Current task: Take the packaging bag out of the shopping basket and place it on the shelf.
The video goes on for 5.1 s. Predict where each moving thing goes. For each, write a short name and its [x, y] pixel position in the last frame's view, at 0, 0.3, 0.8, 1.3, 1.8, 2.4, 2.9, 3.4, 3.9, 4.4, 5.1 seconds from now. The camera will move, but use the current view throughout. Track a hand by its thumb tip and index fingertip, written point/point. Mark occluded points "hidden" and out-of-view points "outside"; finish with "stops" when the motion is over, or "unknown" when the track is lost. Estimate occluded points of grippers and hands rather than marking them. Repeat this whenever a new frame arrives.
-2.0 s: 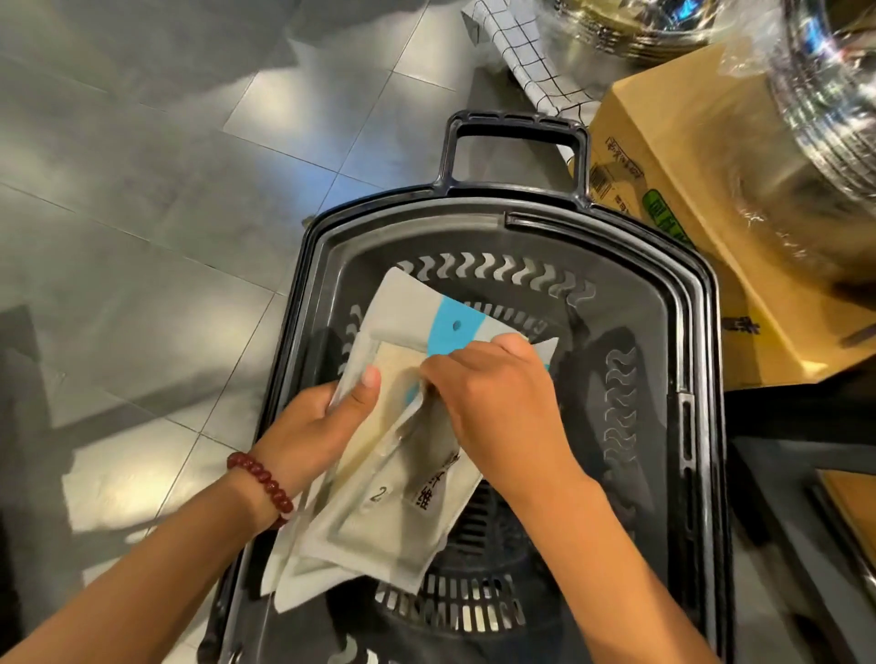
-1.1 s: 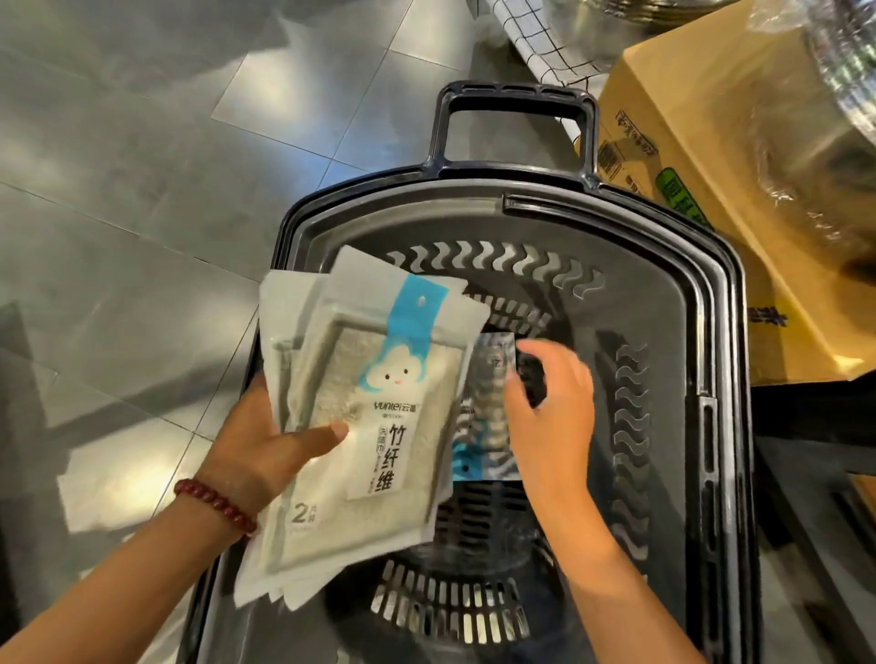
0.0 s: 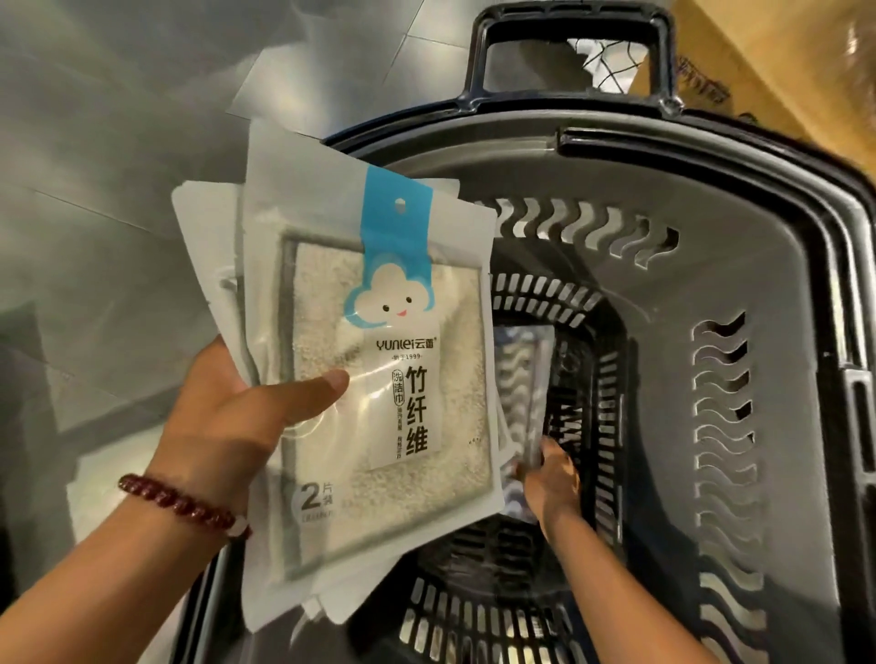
stack of white and blue cloth packets: [372, 383] [327, 404] hidden hidden hidden hidden hidden hidden hidden hidden hidden
white and blue cloth packet: [520, 418] [525, 384] hidden hidden hidden hidden hidden hidden hidden hidden hidden
left hand: [347, 383]/[331, 334] [279, 387]/[263, 331] unknown
right hand: [518, 462]/[522, 443] [568, 438]/[552, 415] unknown

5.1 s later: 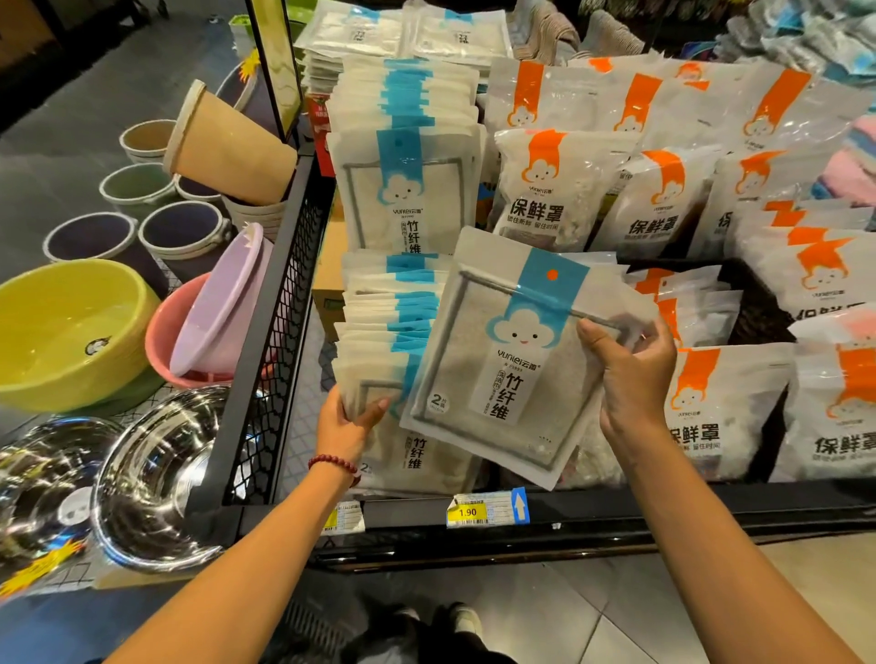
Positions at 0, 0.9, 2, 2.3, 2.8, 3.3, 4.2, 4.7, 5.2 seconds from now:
white and blue cloth packet: [517, 359] [507, 355] [426, 435] [425, 443] [416, 446] [403, 448] [416, 442] [411, 443] [409, 438]
left hand: [389, 403]/[371, 382] [401, 425]/[351, 387] [385, 409]/[359, 378] [359, 416]/[357, 390] [335, 378]/[353, 391] [387, 454]/[360, 399] [403, 425]/[354, 377] [385, 439]/[371, 403] [379, 406]/[366, 398]
right hand: [575, 308]/[619, 309] [569, 319]/[605, 317] [472, 393]/[492, 382] [470, 414]/[477, 412] [470, 432]/[478, 429] [434, 450]/[481, 399] [468, 426]/[473, 398] [456, 427]/[473, 390] [457, 421]/[472, 384]

